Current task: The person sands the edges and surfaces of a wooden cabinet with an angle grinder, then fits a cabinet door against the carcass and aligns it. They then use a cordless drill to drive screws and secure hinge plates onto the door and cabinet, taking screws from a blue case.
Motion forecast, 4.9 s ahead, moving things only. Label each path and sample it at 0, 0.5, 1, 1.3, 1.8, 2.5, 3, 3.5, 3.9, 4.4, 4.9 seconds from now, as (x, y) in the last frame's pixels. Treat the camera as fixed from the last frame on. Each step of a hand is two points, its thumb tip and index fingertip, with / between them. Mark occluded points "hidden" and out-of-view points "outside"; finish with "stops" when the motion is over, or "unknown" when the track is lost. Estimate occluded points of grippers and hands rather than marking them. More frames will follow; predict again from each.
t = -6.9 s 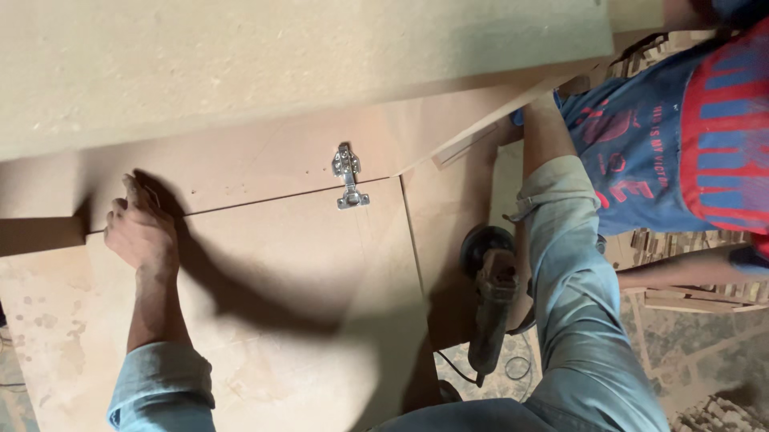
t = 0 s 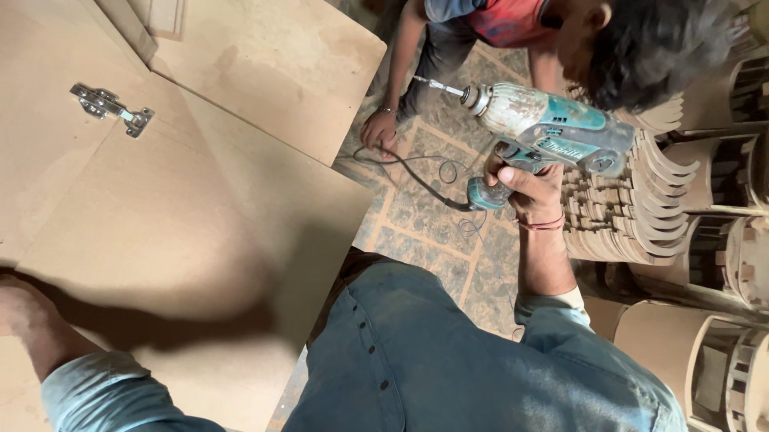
teal Makita drill: (547, 130) (546, 127) (496, 104) (388, 49) (131, 16) (84, 20) (83, 23) (84, 21) (84, 14) (94, 17) (111, 30)
right hand: (506, 172)/(508, 141) (511, 173)/(507, 142) (474, 149)/(465, 122) (386, 108)/(365, 69) (181, 73)/(126, 53) (130, 67)/(104, 57) (128, 70)/(97, 57) (131, 68)/(93, 53) (126, 60)/(90, 43) (134, 70)/(100, 52) (156, 84)/(101, 55)

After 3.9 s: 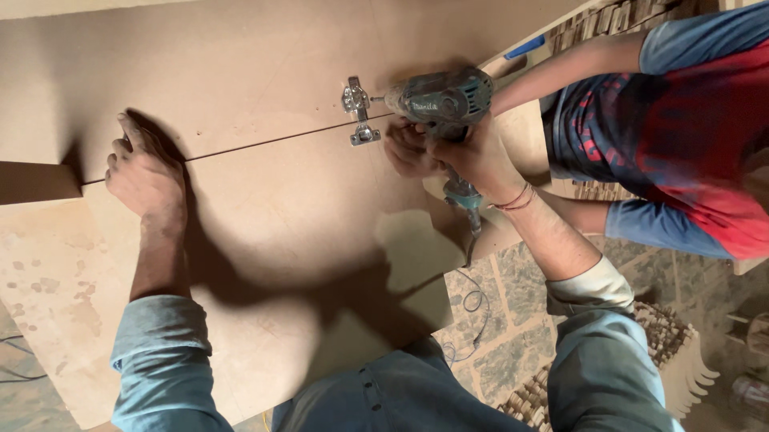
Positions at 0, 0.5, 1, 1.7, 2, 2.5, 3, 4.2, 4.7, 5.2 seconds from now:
teal Makita drill: (445, 102) (450, 111) (455, 135) (464, 155) (460, 144) (445, 122) (420, 109) (407, 105) (393, 86) (396, 73)
left hand: (150, 147)/(118, 117) (147, 140)/(113, 117) (336, 112)/(355, 124) (364, 125)/(368, 126) (384, 132)/(383, 126) (373, 102)/(380, 95) (374, 94)/(371, 77) (377, 100)/(382, 82) (385, 106)/(378, 82) (358, 115)/(351, 74)
right hand: (432, 144)/(427, 118) (432, 156)/(427, 130) (439, 183)/(431, 141) (449, 199)/(444, 161) (448, 189)/(441, 157) (433, 162)/(427, 131) (416, 144)/(409, 127) (406, 135)/(401, 111) (392, 118)/(387, 101) (395, 115)/(397, 115)

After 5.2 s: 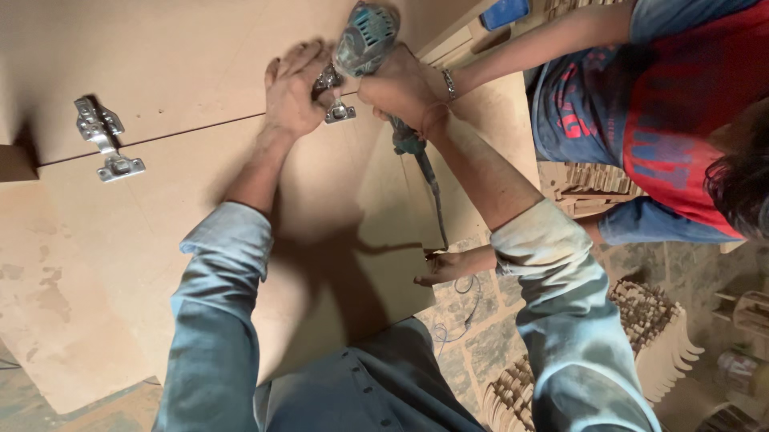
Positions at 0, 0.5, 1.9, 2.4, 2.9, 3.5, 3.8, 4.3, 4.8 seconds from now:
left hand: (333, 90)/(324, 46) (342, 104)/(326, 54) stops

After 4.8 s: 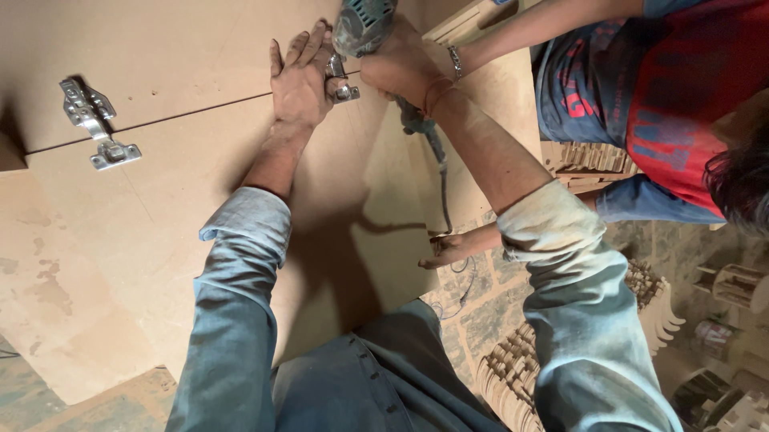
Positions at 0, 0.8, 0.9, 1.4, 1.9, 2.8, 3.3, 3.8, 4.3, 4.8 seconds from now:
teal Makita drill: (363, 26) (357, 26) (370, 30) (493, 183) (489, 202) (483, 199) (501, 214) (518, 256) (508, 254) (505, 266)
blue screw case: outside outside outside outside outside outside outside outside (503, 28) (477, 137)
left hand: (343, 86)/(327, 32) (342, 87)/(327, 35) (341, 86)/(324, 32) (338, 79)/(327, 36) (424, 94)/(419, 88) (473, 16)/(466, 7) (455, 38)/(454, 32) (463, 26)/(462, 33) (479, 30)/(437, 4) (444, 127)/(437, 86)
right hand: (371, 65)/(368, 58) (371, 67)/(370, 36) (381, 77)/(376, 48) (474, 206)/(474, 196) (475, 220)/(476, 209) (471, 219)/(480, 197) (484, 233)/(486, 215) (509, 288)/(491, 264) (499, 285)/(485, 258) (498, 297)/(477, 271)

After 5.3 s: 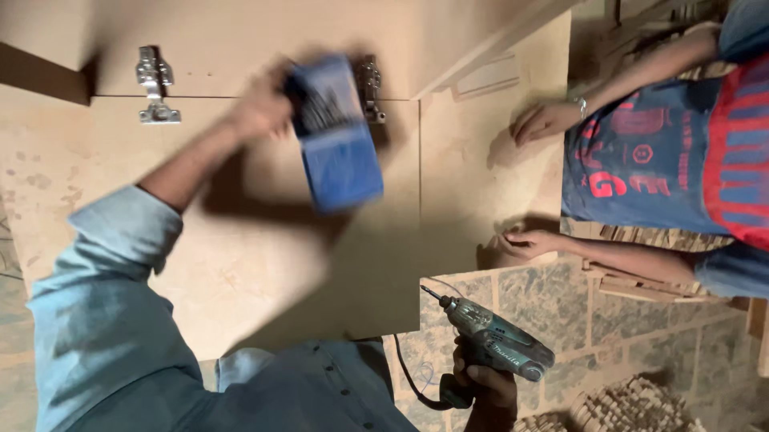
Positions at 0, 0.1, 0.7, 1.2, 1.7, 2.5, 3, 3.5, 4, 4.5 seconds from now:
teal Makita drill: (495, 342) (491, 336) (475, 314) (460, 315) (452, 306) (440, 251) (451, 252) (465, 247) (473, 224) (439, 114)
blue screw case: (333, 130) (300, 70) (257, 39) (244, 38) stops
small black screw: hidden hidden hidden hidden hidden hidden (370, 188) (379, 189) (380, 173) hidden
left hand: (290, 97)/(293, 71) (247, 54)/(244, 29) (243, 42)/(234, 18) (328, 127)/(337, 105) (312, 128)/(327, 117) (331, 178)/(346, 177) (363, 195)/(365, 190) (372, 186)/(373, 186) (375, 168)/(371, 176) (388, 86)/(396, 80)
right hand: (475, 372)/(462, 335) (472, 367)/(459, 329) (455, 351)/(442, 316) (440, 353)/(427, 318) (429, 343)/(419, 308) (408, 289)/(406, 253) (420, 286)/(418, 256) (438, 288)/(433, 262) (448, 275)/(437, 237) (419, 163)/(409, 139)

